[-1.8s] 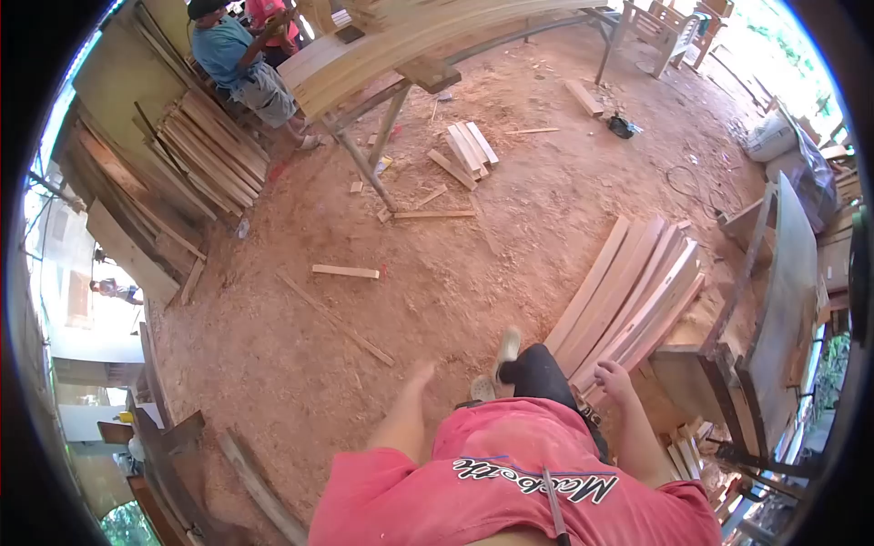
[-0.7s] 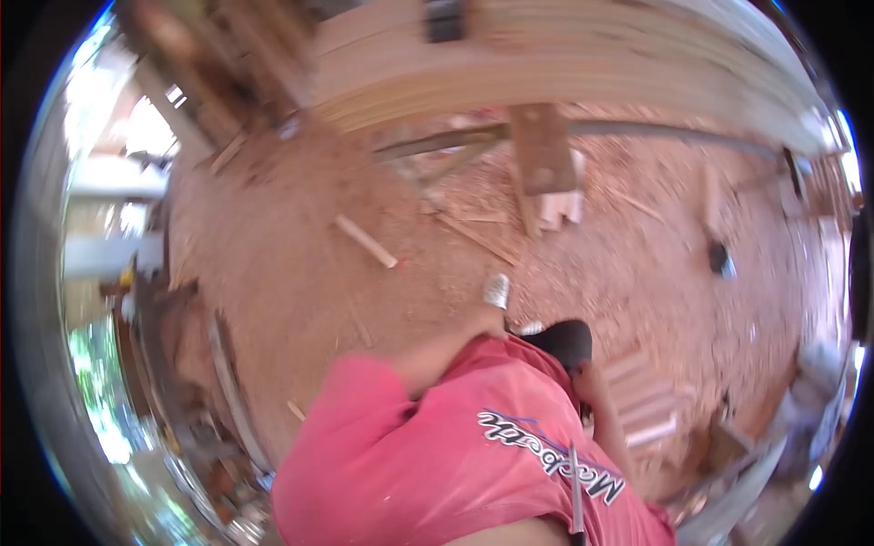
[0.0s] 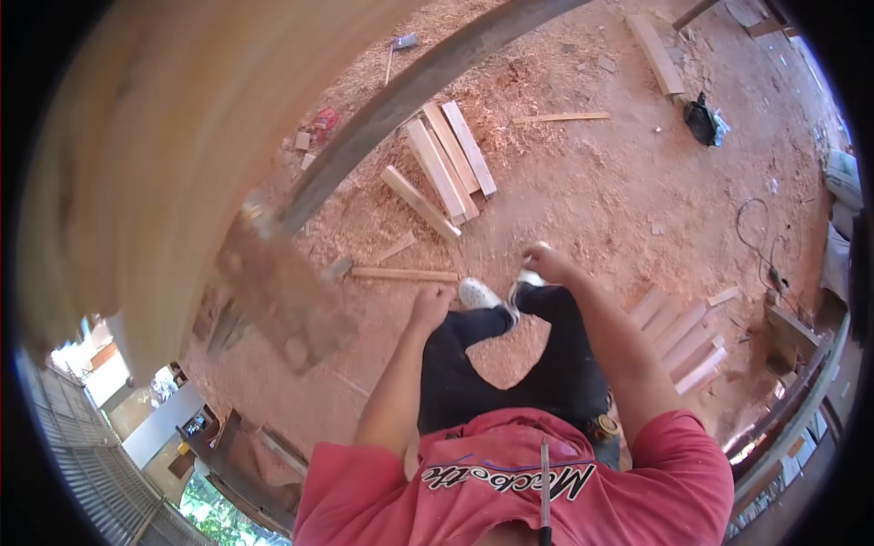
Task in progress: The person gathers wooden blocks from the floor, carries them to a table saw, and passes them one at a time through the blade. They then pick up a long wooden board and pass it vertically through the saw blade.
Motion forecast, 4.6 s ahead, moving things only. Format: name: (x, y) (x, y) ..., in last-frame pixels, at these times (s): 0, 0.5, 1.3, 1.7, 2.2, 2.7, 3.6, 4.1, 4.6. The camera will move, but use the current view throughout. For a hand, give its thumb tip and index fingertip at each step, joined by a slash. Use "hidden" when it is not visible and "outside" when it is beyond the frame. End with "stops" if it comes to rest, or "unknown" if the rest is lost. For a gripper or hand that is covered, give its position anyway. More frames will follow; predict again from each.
bundle of wooden blocks: (451, 160) (449, 159) (447, 161) (451, 170) (458, 177) (526, 274) (575, 506) outside outside
yellowish wooden block: (421, 203) (423, 198) (434, 184) (432, 189) (441, 188) (504, 269) (585, 456) (579, 533) outside
left hand: (450, 290)/(451, 296) (438, 208)/(428, 213) (430, 187)/(438, 186) (420, 195)/(434, 190) (438, 188)/(442, 184) (491, 254)/(503, 257) (591, 457)/(584, 444) (594, 529)/(579, 526) outside
right hand: (522, 266)/(522, 254) (477, 166)/(491, 158) (466, 163)/(471, 155) (469, 177)/(467, 185) (471, 169)/(465, 173) (542, 256)/(525, 267) (581, 495)/(580, 458) outside/(556, 544) outside

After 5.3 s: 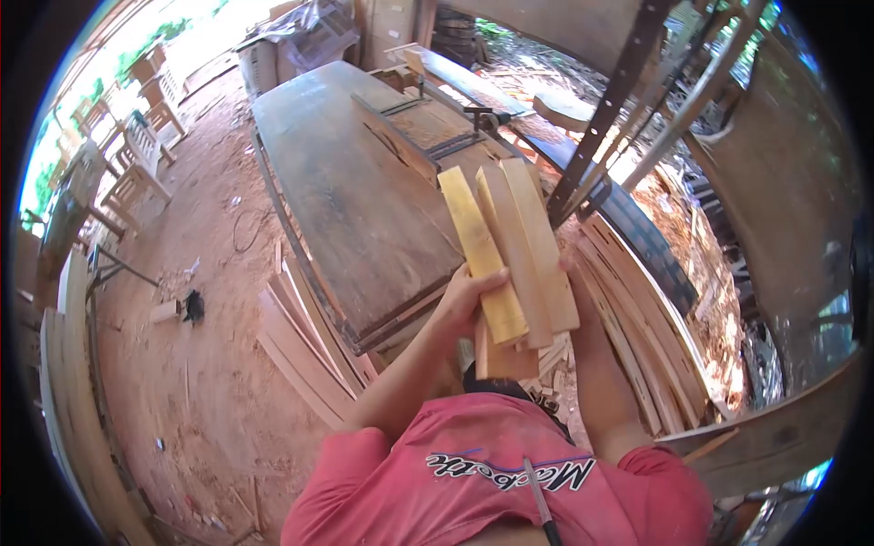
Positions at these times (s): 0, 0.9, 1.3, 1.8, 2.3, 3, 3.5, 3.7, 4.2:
bundle of wooden blocks: (516, 259) (467, 142) (467, 141) (475, 158) (462, 153) (462, 161) (463, 157) (468, 152) (461, 150)
yellowish wooden block: (481, 253) (444, 161) (445, 158) (450, 165) (396, 243) (362, 252) stops
left hand: (504, 271)/(503, 262) (486, 177)/(462, 170) (485, 176)/(466, 191) (484, 197)/(468, 198) (410, 316)/(395, 302) (369, 303)/(366, 330) (469, 209)/(468, 230) (488, 207)/(480, 221) (467, 214)/(454, 218)
right hand: (564, 258)/(532, 256) (483, 165)/(496, 143) (485, 161)/(497, 146) (496, 161)/(508, 164) (487, 173)/(497, 160) (496, 183)/(505, 154) (490, 169)/(501, 166) (497, 192)/(510, 181) (500, 161)/(508, 167)

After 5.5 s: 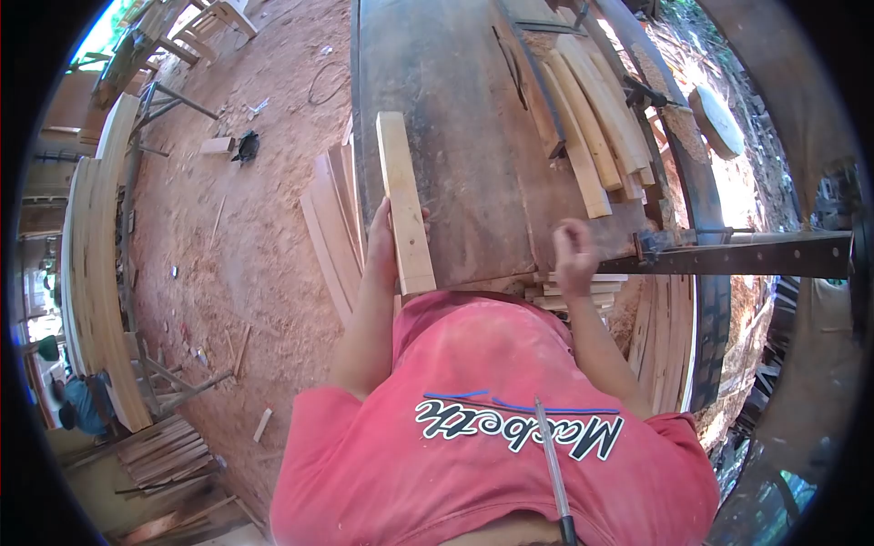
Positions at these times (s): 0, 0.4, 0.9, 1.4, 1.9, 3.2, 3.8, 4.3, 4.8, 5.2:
yellowish wooden block: (404, 202) (409, 200) (410, 200) (487, 190) (535, 184) (538, 140) (538, 136) (541, 111) (541, 68) (536, 41)
left hand: (386, 198)/(419, 203) (391, 198)/(424, 200) (389, 199)/(423, 200) (500, 196)/(504, 207) (517, 173)/(525, 178) (544, 156)/(536, 173) (542, 149)/(536, 162) (538, 127)/(533, 140) (538, 90)/(543, 103) (538, 75)/(542, 89)
right hand: (558, 231)/(562, 223) (639, 169)/(659, 183) (643, 184)/(654, 183) (520, 277)/(531, 228) (546, 266)/(556, 237) (549, 226)/(563, 188) unknown

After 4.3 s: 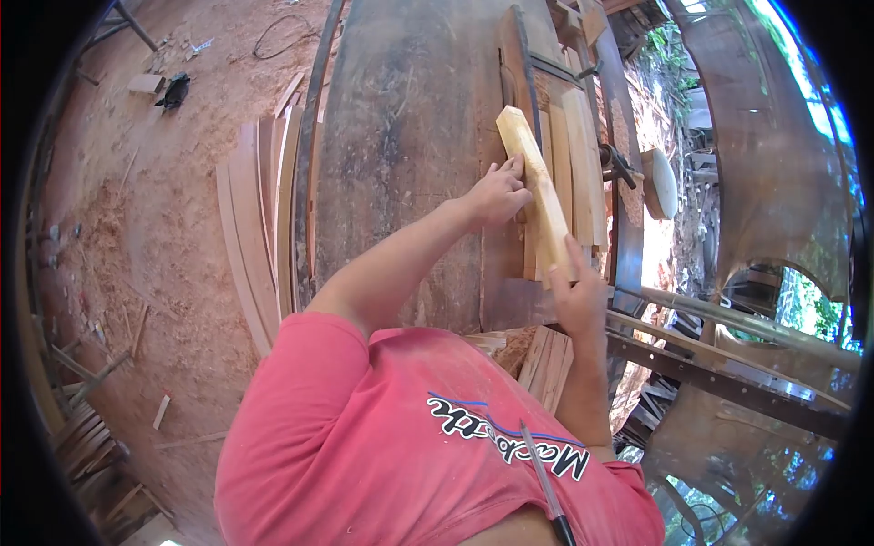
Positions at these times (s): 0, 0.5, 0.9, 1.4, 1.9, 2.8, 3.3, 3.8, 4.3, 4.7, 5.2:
yellowish wooden block: (538, 188) (562, 151) (571, 119) (573, 94) (554, 191) (540, 234) (514, 235) (515, 218) (514, 206) (512, 201) (523, 200)
left hand: (527, 201)/(513, 206) (544, 166)/(538, 174) (550, 149)/(543, 159) (552, 131)/(551, 143) (533, 199)/(534, 191) (541, 246)/(530, 260) (516, 250)/(496, 252) (518, 235)/(506, 237) (517, 219)/(510, 222) (518, 215)/(511, 219) (517, 204)/(512, 207)
right hand: (557, 268)/(571, 237) (628, 171)/(627, 166) (641, 100)/(638, 113) (635, 50)/(631, 60) (582, 253)/(603, 229) (510, 335)/(539, 308) (504, 332)/(529, 297) (503, 314)/(524, 278) (504, 298)/(525, 263) (505, 293)/(525, 258) (530, 290)/(544, 257)

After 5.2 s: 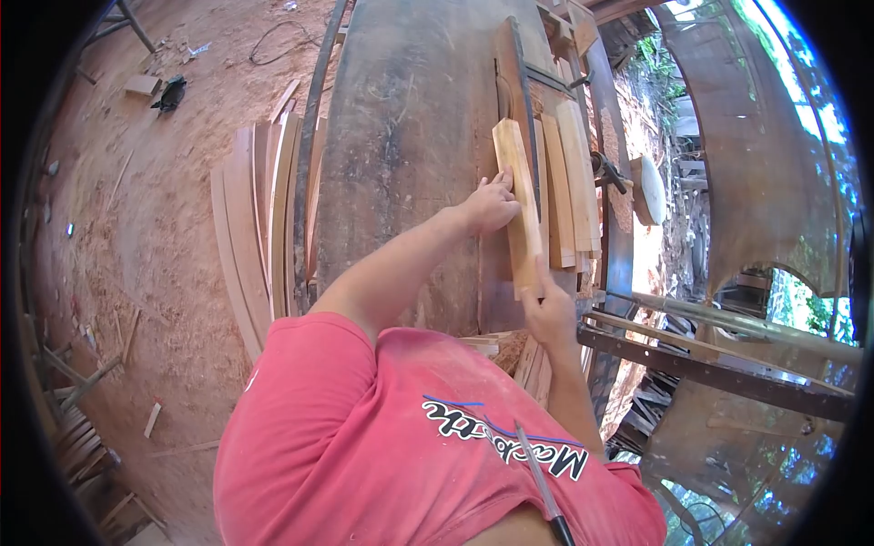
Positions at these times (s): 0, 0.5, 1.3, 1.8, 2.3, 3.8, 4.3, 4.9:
yellowish wooden block: (520, 205) (553, 175) (569, 113) (563, 142) (513, 237) (506, 378) (469, 431) hidden
left hand: (514, 209)/(509, 212) (532, 181)/(525, 184) (544, 141)/(542, 151) (539, 158)/(537, 160) (500, 246)/(484, 247) (483, 258)/(469, 243) (485, 263)/(472, 251) (480, 265)/(472, 251)
right hand: (528, 291)/(541, 259) (609, 213)/(610, 197) (632, 82)/(629, 90) (628, 151)/(627, 152) (505, 322)/(523, 308) (522, 433)/(528, 421) (476, 432)/(472, 435) (490, 391)/(490, 390)

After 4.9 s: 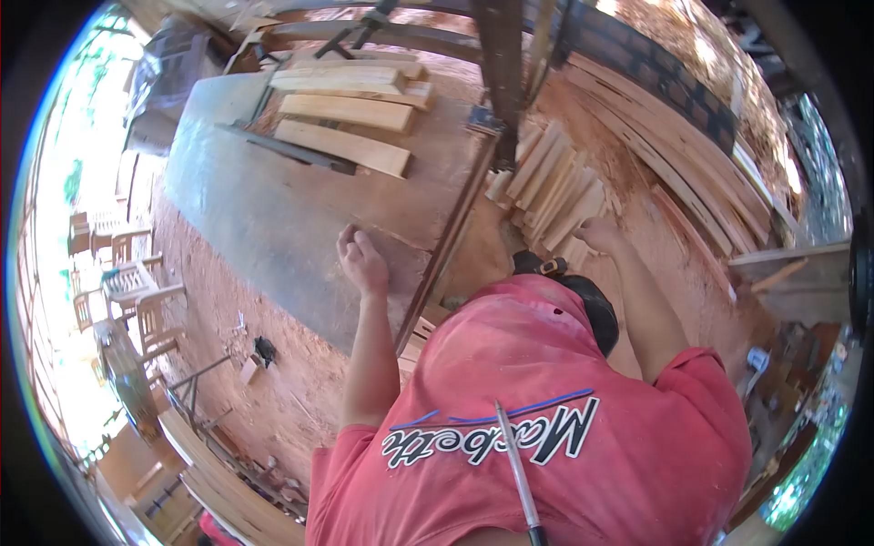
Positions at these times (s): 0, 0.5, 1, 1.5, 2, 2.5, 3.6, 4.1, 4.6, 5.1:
pale wooden block: (343, 146) (327, 148) (331, 171) (335, 220) (349, 196) (331, 191) (320, 186) (287, 180) (245, 161) (229, 142)
left hand: (356, 234)/(355, 229) (353, 238)/(354, 232) (346, 242)/(354, 237) (329, 204)/(328, 202) (345, 192)/(352, 190) (339, 186)/(353, 189) (327, 179)/(339, 178) (290, 179)/(308, 169) (264, 169)/(283, 157) (258, 161)/(276, 149)
right hand: (575, 236)/(582, 230) (385, 177)/(386, 138) (454, 187)/(432, 209) (421, 268)/(418, 217) (419, 240)/(391, 202) (407, 229)/(376, 198) (387, 222)/(360, 190) (302, 196)/(296, 168) (192, 160)/(208, 138) (164, 139)/(179, 122)

